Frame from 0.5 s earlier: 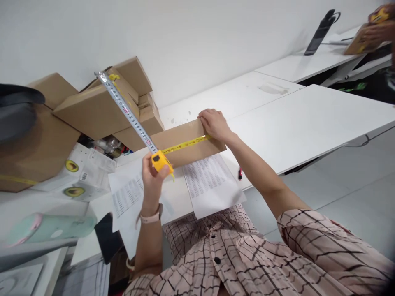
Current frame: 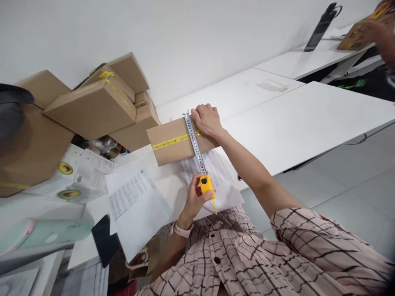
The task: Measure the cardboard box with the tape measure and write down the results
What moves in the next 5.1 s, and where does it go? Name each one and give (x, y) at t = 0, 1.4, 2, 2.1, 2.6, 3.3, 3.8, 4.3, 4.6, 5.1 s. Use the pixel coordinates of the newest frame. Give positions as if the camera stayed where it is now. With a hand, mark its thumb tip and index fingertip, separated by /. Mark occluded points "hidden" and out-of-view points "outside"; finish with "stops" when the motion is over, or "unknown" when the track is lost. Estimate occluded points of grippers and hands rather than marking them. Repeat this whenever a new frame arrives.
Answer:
yellow tape measure: (206, 185) (206, 226) (189, 193) (175, 174) (170, 147) stops
cardboard box with yellow tape stripe: (182, 140) (185, 149) stops
red and black pen: (239, 177) (239, 177) (238, 168) (239, 168) (245, 166) (238, 164) (230, 168) stops
left hand: (212, 191)/(204, 176) (210, 239)/(205, 208) (197, 206)/(179, 180) (187, 189)/(165, 167) (178, 154)/(167, 143) (226, 199)/(223, 181) (226, 198)/(223, 181) unknown
right hand: (192, 108)/(194, 116) (237, 143)/(223, 142) (238, 163)/(239, 170) (240, 160)/(244, 162) (249, 163)/(243, 159) (230, 162)/(228, 169) (218, 169)/(223, 171) stops

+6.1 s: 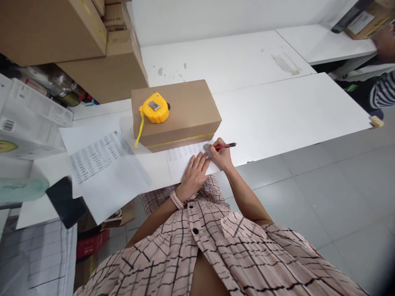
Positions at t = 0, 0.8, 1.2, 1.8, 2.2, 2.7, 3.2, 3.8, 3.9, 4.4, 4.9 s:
yellow tape measure: (156, 109) (156, 109) (156, 109) (156, 109) (156, 109) (156, 109) (180, 131) (161, 139) (136, 126) (104, 113) (114, 117)
red and black pen: (223, 146) (223, 146) (223, 146) (224, 146) (235, 150) (232, 156) stops
right hand: (209, 145)/(215, 150) (210, 146)/(216, 150) (210, 145)/(216, 149) (210, 146)/(216, 150) (223, 140)/(225, 144) (239, 141)/(233, 132) (222, 138)/(215, 134) (203, 123)/(202, 126) (222, 99)/(223, 107) (205, 95)/(210, 100) (214, 83)/(220, 94)

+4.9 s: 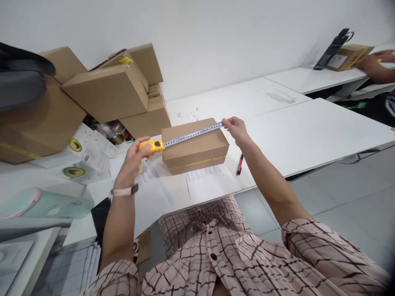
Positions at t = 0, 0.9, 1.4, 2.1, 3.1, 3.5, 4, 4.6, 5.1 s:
yellow tape measure: (152, 146) (208, 175) (165, 173) (202, 184) (173, 194) (173, 181) (204, 210) (192, 183) (182, 129)
cardboard box with yellow tape stripe: (194, 146) (194, 146) (197, 144) (197, 136) (196, 140) (201, 145) (206, 139) stops
left hand: (151, 146)/(150, 139) (210, 169)/(213, 166) (168, 171)/(162, 165) (211, 190)/(205, 175) (187, 199)/(170, 176) (186, 183)/(172, 173) (206, 223)/(208, 195) (200, 194)/(194, 166) (187, 139)/(186, 122)
right hand: (222, 118)/(227, 124) (189, 119)/(195, 122) (226, 136)/(224, 130) (214, 117)/(204, 110) (214, 121)/(210, 112) (222, 144)/(222, 132) (274, 148)/(256, 139) (229, 189)/(229, 199) (240, 157)/(246, 156)

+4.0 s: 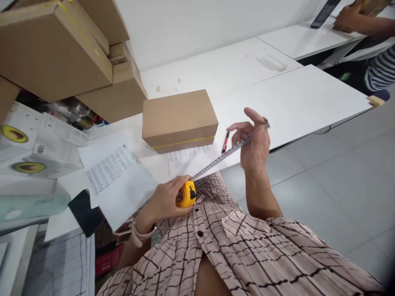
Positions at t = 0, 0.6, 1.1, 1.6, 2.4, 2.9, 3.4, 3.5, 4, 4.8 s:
yellow tape measure: (187, 194) (174, 168) (158, 107) (161, 111) stops
red and black pen: (225, 141) (225, 141) (226, 141) (230, 141) (230, 131) stops
left hand: (190, 205)/(191, 179) (181, 179)/(171, 151) (165, 119)/(161, 98) (171, 123)/(162, 101) (172, 124)/(160, 101) (173, 122)/(156, 97) (225, 168)/(217, 149) stops
right hand: (258, 124)/(239, 115) (212, 170)/(213, 179) (225, 136)/(231, 134) (233, 135)/(229, 134) (217, 137)/(220, 139) (219, 139)/(225, 141) stops

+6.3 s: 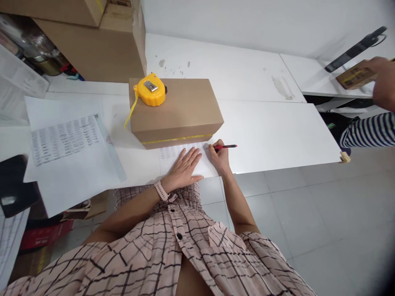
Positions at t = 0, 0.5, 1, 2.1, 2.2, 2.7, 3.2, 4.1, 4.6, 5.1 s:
yellow tape measure: (151, 90) (151, 90) (151, 90) (159, 103) (160, 103) (141, 201) (65, 110) (102, 98) (165, 178) (170, 172)
red and black pen: (223, 146) (223, 147) (225, 153) (216, 161) stops
left hand: (203, 176)/(202, 154) (203, 176)/(202, 154) (198, 179)/(198, 159) (167, 120)/(156, 86) (168, 119)/(159, 87) (142, 217)/(150, 188) (50, 117)/(50, 78) (81, 91)/(96, 87) (149, 198)/(167, 172) (158, 184)/(172, 171)
right hand: (209, 145)/(213, 150) (210, 145)/(214, 150) (223, 146)/(221, 140) (191, 176)/(185, 169) (181, 181)/(174, 175) (159, 195)/(151, 190) (235, 101)/(230, 106) (206, 102)/(208, 116) (167, 70)/(170, 82) (169, 79)/(174, 89)

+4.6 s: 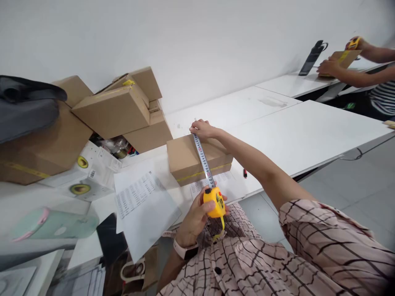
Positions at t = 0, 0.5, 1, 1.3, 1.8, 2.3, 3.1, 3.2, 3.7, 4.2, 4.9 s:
yellow tape measure: (214, 202) (215, 197) (207, 197) (172, 190) (160, 159) (210, 183) (220, 192) (219, 192) (214, 195) (208, 205) (223, 223)
cardboard box with yellow tape stripe: (197, 158) (197, 158) (197, 158) (197, 158) (195, 147) (190, 142) (191, 143) (190, 144) (191, 143) (195, 153) (202, 154)
left hand: (214, 203)/(216, 188) (216, 191)/(219, 185) (209, 195)/(205, 182) (178, 188)/(167, 181) (163, 153)/(161, 152) (219, 184)/(210, 173) (231, 194)/(217, 182) (230, 195)/(217, 182) (223, 199)/(212, 183) (218, 212)/(206, 193) (231, 240)/(221, 208)
right hand: (192, 128)/(195, 133) (193, 132)/(197, 136) (197, 115)/(198, 122) (228, 134)/(223, 134) (206, 119)/(208, 125) (196, 112)/(197, 120) (191, 117)/(199, 125) (191, 117)/(198, 125) (192, 118)/(199, 126) (195, 129)/(200, 130) (263, 145)/(247, 145)

